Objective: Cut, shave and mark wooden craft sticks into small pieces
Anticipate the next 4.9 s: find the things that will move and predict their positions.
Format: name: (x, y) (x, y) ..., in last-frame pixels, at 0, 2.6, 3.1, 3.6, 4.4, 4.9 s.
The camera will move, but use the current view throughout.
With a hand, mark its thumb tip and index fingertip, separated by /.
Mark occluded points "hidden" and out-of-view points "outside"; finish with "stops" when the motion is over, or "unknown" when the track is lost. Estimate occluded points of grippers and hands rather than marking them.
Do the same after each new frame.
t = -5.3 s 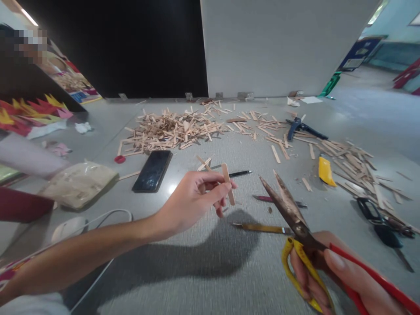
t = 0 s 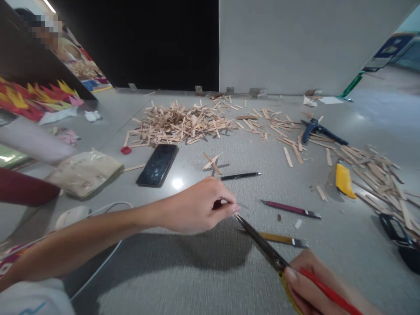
wooden craft stick: (230, 206) (240, 208) (242, 206) (238, 185) (238, 212) (256, 202)
scissors with red and yellow handles: hidden hidden hidden (296, 247) (322, 202) (322, 198)
slim yellow craft knife: (277, 238) (277, 238) (277, 238) (277, 238) (277, 238) (269, 226)
slim purple craft knife: (292, 209) (292, 209) (292, 209) (292, 209) (293, 209) (301, 207)
left hand: (237, 207)/(213, 213) (243, 224)/(246, 208) (250, 225)/(251, 203) (248, 197)/(237, 208) (236, 209)/(229, 216) (257, 207)/(246, 226)

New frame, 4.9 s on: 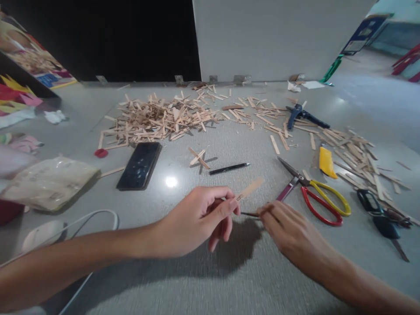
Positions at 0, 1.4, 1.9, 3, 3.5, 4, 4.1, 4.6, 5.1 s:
wooden craft stick: (243, 194) (246, 207) (248, 211) (249, 201) (255, 211) (254, 211) (252, 210) (249, 205) (234, 181)
slim yellow craft knife: (259, 215) (266, 218) (272, 224) (270, 219) (262, 226) (264, 225) (263, 223) (264, 224) (264, 231)
left hand: (244, 200)/(235, 219) (236, 216)/(233, 232) (241, 216)/(231, 236) (244, 207)/(235, 226) (245, 219)/(232, 243) (245, 220)/(232, 244) (244, 219)/(233, 242) (236, 210)/(232, 226) (226, 193)/(226, 208)
right hand: (268, 215)/(258, 221) (287, 227)/(259, 214) (269, 223)/(248, 219) (257, 216)/(251, 228) (258, 227)/(257, 242) (286, 226)/(267, 231) (285, 224)/(265, 227) (258, 219)/(258, 237) (256, 231)/(256, 248)

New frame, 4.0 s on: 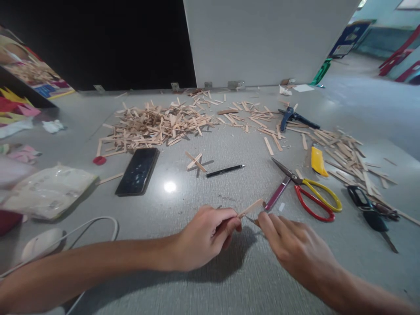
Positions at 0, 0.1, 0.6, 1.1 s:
wooden craft stick: (248, 210) (247, 209) (243, 205) (229, 182)
left hand: (240, 220)/(229, 243) (239, 218)/(229, 242) (231, 210)/(229, 227) (221, 194)/(222, 209)
right hand: (280, 224)/(263, 230) (278, 221)/(260, 226) (254, 218)/(255, 236) (252, 230)/(253, 247)

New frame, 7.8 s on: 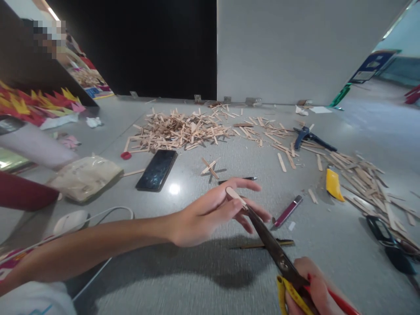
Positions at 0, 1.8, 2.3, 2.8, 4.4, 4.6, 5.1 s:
wooden craft stick: (238, 199) (241, 203) (241, 207) (244, 203) (249, 208) (250, 216) (233, 179)
scissors with red and yellow handles: hidden hidden hidden (289, 260) (294, 255) (297, 262) (289, 250)
left hand: (255, 200)/(261, 197) (255, 226)/(256, 209) (247, 231)/(252, 219) (258, 221)/(255, 233) (244, 219)/(237, 240) (244, 228)/(242, 247) (237, 187)/(242, 190)

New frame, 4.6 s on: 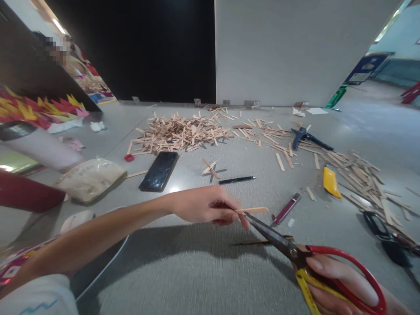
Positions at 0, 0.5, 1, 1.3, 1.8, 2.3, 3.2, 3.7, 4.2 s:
wooden craft stick: (249, 211) (233, 177) (238, 188) (240, 187) (247, 199) (250, 196) (239, 184) (244, 189) (249, 197)
scissors with red and yellow handles: (295, 254) (288, 245) (285, 242) (285, 242) (290, 247) (291, 245) (293, 236) (291, 231) (286, 228)
left hand: (244, 222)/(242, 240) (237, 185)/(242, 187) (239, 189)/(243, 203) (240, 188)/(245, 202) (247, 204)/(253, 208) (248, 204)/(248, 215) (236, 192)/(238, 203) (236, 192)/(236, 206) (242, 204)/(241, 221)
right hand: (303, 248)/(347, 313) (297, 233)/(304, 298) (289, 228)/(297, 291) (292, 226)/(298, 290) (302, 237)/(313, 304) (297, 235)/(310, 298) (299, 228)/(305, 289) (287, 233)/(286, 264) (288, 234)/(294, 235)

